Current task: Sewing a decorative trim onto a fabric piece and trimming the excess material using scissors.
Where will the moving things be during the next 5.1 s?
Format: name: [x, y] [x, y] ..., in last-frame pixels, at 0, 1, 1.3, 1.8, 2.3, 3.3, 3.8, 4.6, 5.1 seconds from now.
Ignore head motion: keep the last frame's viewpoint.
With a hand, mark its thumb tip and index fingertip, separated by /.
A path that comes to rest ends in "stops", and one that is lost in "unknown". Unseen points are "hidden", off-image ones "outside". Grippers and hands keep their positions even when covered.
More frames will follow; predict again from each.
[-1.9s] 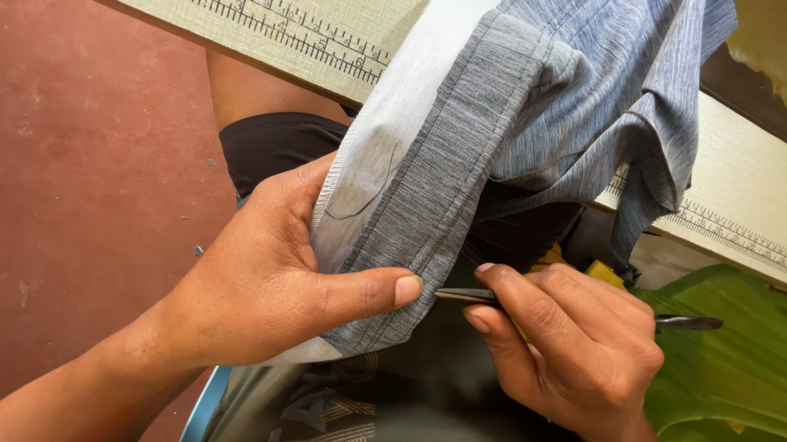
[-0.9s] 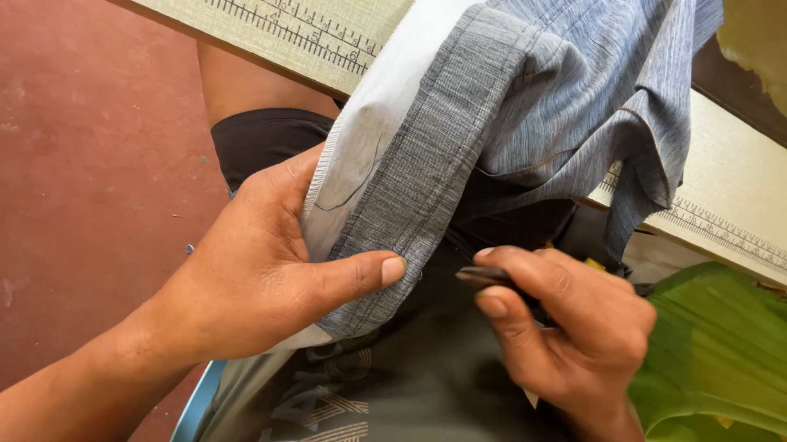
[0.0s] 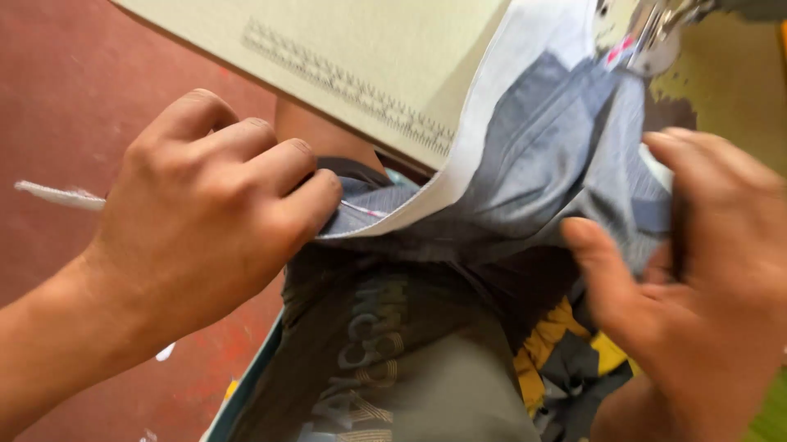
blue-grey fabric piece with patterned trim: [516, 172] [361, 226] [378, 231] [375, 234] [378, 244] [388, 241] stops
black tailor scissors: [678, 233] [581, 317] [578, 291] [581, 297] [573, 300] [555, 299] [566, 304] [566, 304] [556, 304]
left hand: [281, 170]/[280, 219] [390, 366]/[386, 347] [411, 358]/[402, 346] [408, 350]/[397, 331] [394, 357]/[377, 347] [400, 349]/[396, 342] [400, 343]/[397, 337] [401, 340]/[398, 334] [403, 338]/[403, 333]
right hand: [578, 221]/[652, 148] [495, 358]/[467, 313] [466, 318]/[472, 306] [459, 325]/[489, 326] [455, 333]/[484, 329] [450, 330]/[489, 334] [457, 343]/[485, 334] [451, 337]/[486, 332] [453, 335]/[474, 326]

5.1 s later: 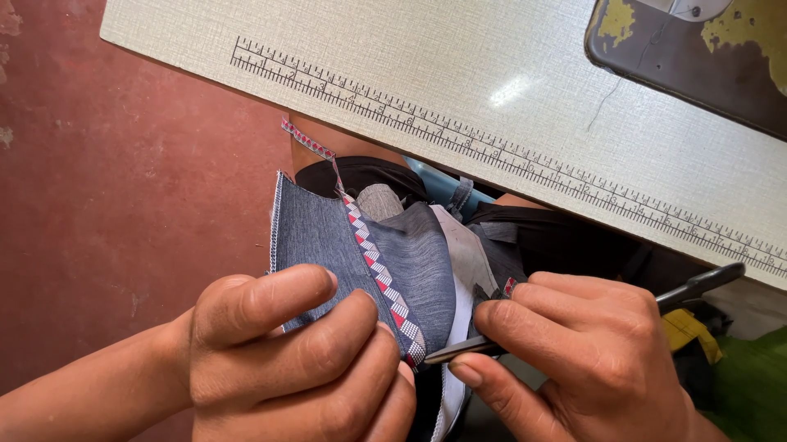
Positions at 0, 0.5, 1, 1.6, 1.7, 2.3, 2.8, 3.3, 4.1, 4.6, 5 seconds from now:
blue-grey fabric piece with patterned trim: [375, 264] [375, 265] [376, 264] [376, 263] [377, 262] [379, 265] [378, 266] [380, 266] [388, 266] stops
black tailor scissors: [578, 322] [578, 323] [579, 320] [554, 316] [549, 313] [559, 317] [557, 320] [563, 320] [535, 324] [520, 340] [590, 297]
left hand: [391, 380]/[399, 367] [391, 381]/[398, 367] [392, 379]/[399, 365] [390, 377]/[397, 368] [388, 377]/[395, 368] [391, 385]/[391, 372] [392, 385]/[391, 370] [395, 380]/[394, 371] [401, 380]/[397, 375] [423, 373]/[404, 359] [405, 392]/[393, 368]
right hand: [458, 363]/[487, 345] [456, 361]/[487, 348] [458, 359]/[493, 350] [456, 362]/[477, 345] [459, 355]/[468, 335] [462, 358]/[481, 344] [461, 361]/[473, 337] [461, 359]/[479, 342] [461, 371]/[466, 344] [461, 359]/[485, 362] [523, 306]/[522, 316]

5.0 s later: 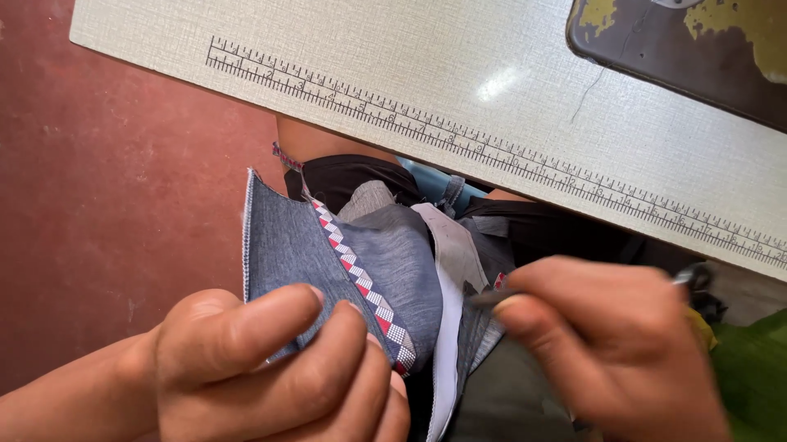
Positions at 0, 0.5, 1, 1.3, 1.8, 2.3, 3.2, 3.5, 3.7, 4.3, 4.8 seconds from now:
blue-grey fabric piece with patterned trim: [375, 270] [376, 280] [385, 272] [357, 275] [351, 336] [338, 332] [334, 306] [324, 306] [335, 281] [340, 263] [360, 258]
black tailor scissors: [578, 295] [726, 117] [697, 110] stops
left hand: [390, 396]/[379, 372] [352, 318]/[364, 319] [393, 336]/[385, 332] [362, 344]/[365, 335] [362, 378]/[319, 404] [346, 386]/[314, 406] [277, 352]/[257, 335] [302, 357]/[250, 336] [346, 326]/[290, 326] [375, 288]/[298, 288] [361, 289]/[333, 302]
right hand: [510, 306]/[511, 315] [690, 93]/[714, 103] [428, 318]/[419, 287] [423, 312]/[439, 307] [419, 254]/[429, 251] [401, 374]/[384, 338] [396, 409]/[350, 312] [402, 267]/[386, 221] [367, 306]/[371, 292] [380, 318]/[388, 309] [410, 285]/[409, 290]

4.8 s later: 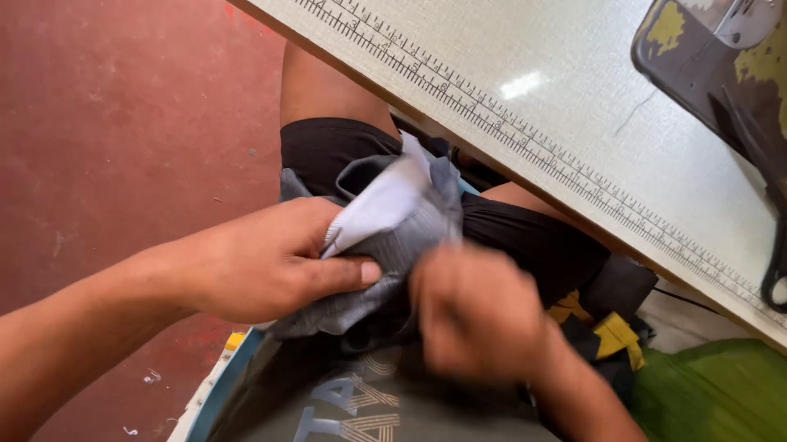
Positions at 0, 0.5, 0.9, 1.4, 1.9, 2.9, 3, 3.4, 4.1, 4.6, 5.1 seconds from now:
blue-grey fabric piece with patterned trim: [381, 239] [370, 241] [348, 248] [382, 265] [384, 262] [401, 232] [406, 233] [413, 243] [424, 243] [414, 244] [417, 246]
left hand: [376, 273]/[344, 283] [303, 292]/[299, 278] [369, 290]/[355, 305] [422, 339]/[404, 353] [427, 331]/[396, 361] [455, 317]/[429, 340] [453, 320]/[436, 330] [450, 307]/[416, 328] [444, 310]/[413, 325] [424, 292]/[400, 314] [409, 282]/[375, 319]
right hand: [435, 277]/[432, 282] [418, 255]/[377, 192] [460, 411]/[452, 373] [446, 339]/[457, 341] [455, 333]/[457, 330] [438, 321]/[437, 312] [437, 315]/[442, 310] [446, 307]/[447, 309] [468, 305]/[471, 308] [436, 305]/[440, 293] [479, 309]/[474, 309]

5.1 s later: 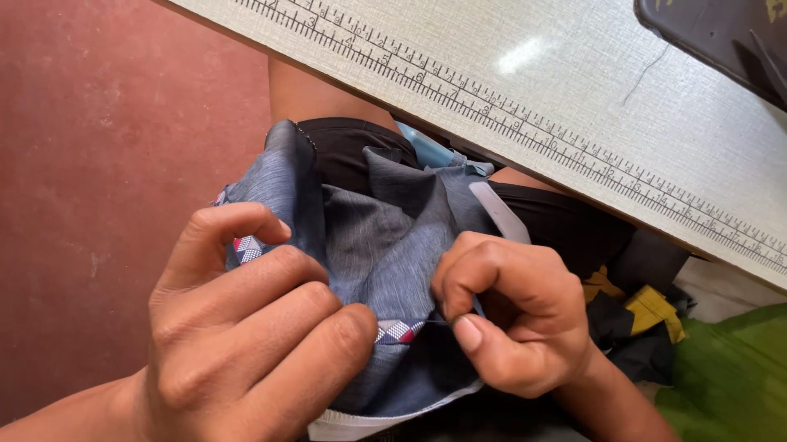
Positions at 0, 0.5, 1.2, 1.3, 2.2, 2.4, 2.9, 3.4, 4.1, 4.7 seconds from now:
blue-grey fabric piece with patterned trim: [369, 264] [357, 262] [356, 249] [348, 239] [354, 229] [361, 227] [384, 225] [342, 237] [370, 262] [379, 263]
left hand: [351, 311]/[331, 346] [345, 307]/[314, 327] [333, 286]/[312, 308] [333, 266]/[325, 296] [335, 265]/[343, 300] [338, 265]/[334, 296] [340, 298]/[323, 288] [321, 320]/[283, 299] [360, 331]/[341, 347] [352, 328]/[343, 357]
right hand: [452, 322]/[454, 319] [424, 259]/[427, 263] [459, 265]/[467, 242] [429, 283]/[432, 265] [455, 272]/[462, 270] [473, 288]/[472, 284] [404, 340]/[405, 346] [396, 242]/[356, 169] [474, 397]/[467, 338] [444, 296]/[440, 295]

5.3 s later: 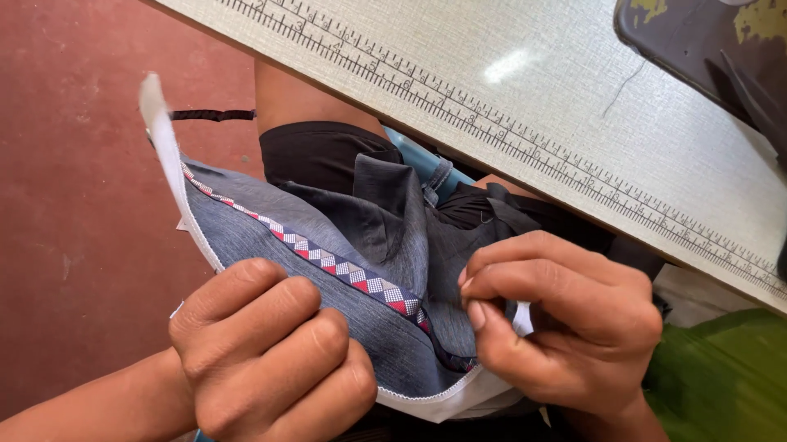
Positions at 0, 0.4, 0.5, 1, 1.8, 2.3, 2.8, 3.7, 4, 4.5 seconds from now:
blue-grey fabric piece with patterned trim: [363, 270] [364, 268] [362, 268] [367, 257] [385, 254] [378, 246] [392, 246] [414, 255] [362, 240] [396, 259]
left hand: [345, 332]/[320, 376] [350, 330]/[326, 372] [350, 329]/[322, 377] [357, 319]/[336, 366] [289, 303]/[296, 301] [386, 273]/[374, 309] [410, 284]/[409, 268] [402, 286]/[383, 294] [360, 292]/[368, 297] [333, 301]/[312, 307]
right hand: [463, 290]/[462, 294] [421, 296]/[422, 298] [434, 289]/[433, 294] [430, 289]/[426, 295] [475, 307]/[457, 257] [463, 305]/[468, 292] [439, 296]/[444, 291] [443, 346]/[456, 364] [478, 292]/[474, 290] [450, 313]/[431, 290]

